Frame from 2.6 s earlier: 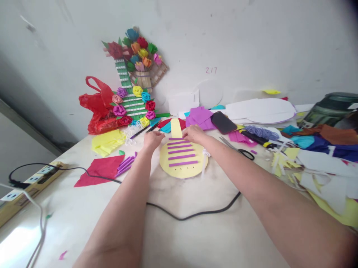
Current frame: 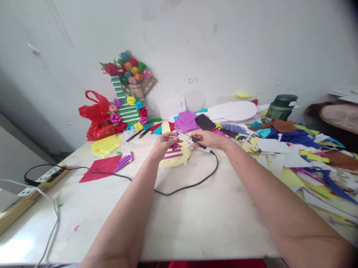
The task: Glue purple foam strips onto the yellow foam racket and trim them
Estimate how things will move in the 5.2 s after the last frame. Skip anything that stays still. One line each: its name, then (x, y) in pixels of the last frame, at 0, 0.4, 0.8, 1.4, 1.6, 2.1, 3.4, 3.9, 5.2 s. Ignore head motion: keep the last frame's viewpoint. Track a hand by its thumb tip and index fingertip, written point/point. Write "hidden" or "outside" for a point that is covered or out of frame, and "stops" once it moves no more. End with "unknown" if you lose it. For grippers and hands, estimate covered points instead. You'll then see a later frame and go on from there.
purple foam strip: (175, 141) (177, 141) (183, 137) (185, 133) (172, 134) (165, 136) (165, 136) (167, 137) (168, 140)
black-handled scissors: (193, 140) (192, 140) (199, 137) (219, 138) (219, 142) stops
left hand: (180, 139)/(178, 136) (183, 139)/(180, 138) (189, 134)/(186, 135) (195, 129)/(190, 128) (181, 129)/(177, 130) (173, 131)/(170, 128) (161, 135)/(159, 138) (162, 138)/(159, 139) unknown
right hand: (190, 147)/(188, 141) (189, 148)/(187, 142) (194, 142)/(193, 138) (210, 138)/(213, 139) (216, 145)/(220, 146) (219, 140)/(220, 139) (170, 136)/(169, 135) (171, 137)/(171, 137) (174, 138)/(174, 138)

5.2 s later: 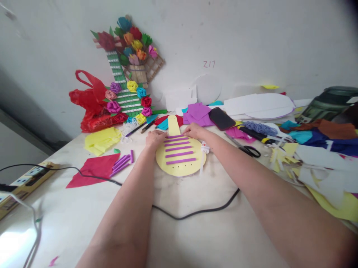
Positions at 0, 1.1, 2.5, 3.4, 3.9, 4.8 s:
purple foam strip: (175, 137) (176, 137) (176, 137) (174, 137) (174, 132) (187, 139)
right hand: (184, 135)/(183, 136) (184, 136)/(184, 138) (185, 134)/(185, 136) (180, 136)/(178, 135) (181, 133)/(179, 132) (204, 133)/(202, 133)

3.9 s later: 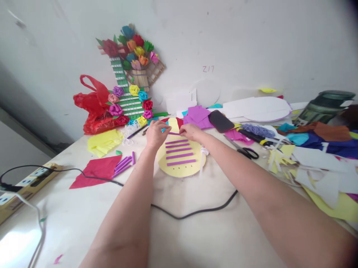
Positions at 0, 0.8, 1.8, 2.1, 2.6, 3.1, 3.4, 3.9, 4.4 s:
purple foam strip: (175, 134) (187, 141) (173, 151) stops
white hot glue gun: (204, 153) (204, 153) (221, 133) (217, 141) (209, 144) (205, 146) stops
left hand: (170, 127)/(169, 129) (190, 144)/(187, 146) (173, 152)/(174, 150) (171, 152)/(172, 150) (172, 153)/(171, 152) stops
right hand: (181, 135)/(179, 134) (204, 135)/(202, 135) (213, 142)/(213, 144) (208, 151)/(207, 154) (204, 156)/(203, 161) (200, 159)/(203, 160) stops

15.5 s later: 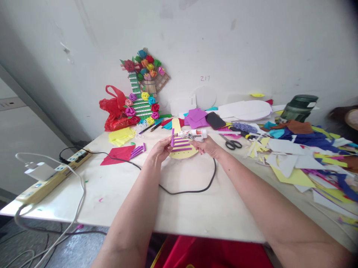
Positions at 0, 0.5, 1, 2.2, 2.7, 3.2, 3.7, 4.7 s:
purple foam strip: (172, 138) (171, 138) (172, 139) (173, 140) (173, 139) (173, 139) (173, 139) (169, 127)
white hot glue gun: (195, 135) (194, 136) (194, 136) (197, 133) (198, 132) (197, 133) (198, 133) (211, 139)
left hand: (172, 139)/(173, 136) (171, 138)/(172, 136) (172, 139)/(173, 137) (173, 140)/(174, 138) (172, 139)/(173, 137) (173, 139)/(174, 138) (173, 139)/(174, 138) (169, 128)/(169, 127)
right hand: (189, 142)/(192, 144) (188, 144)/(192, 145) (189, 143)/(193, 144) (191, 140)/(194, 142) (192, 139)/(195, 142) (191, 140)/(196, 144) (192, 139)/(196, 142) (214, 142)/(214, 137)

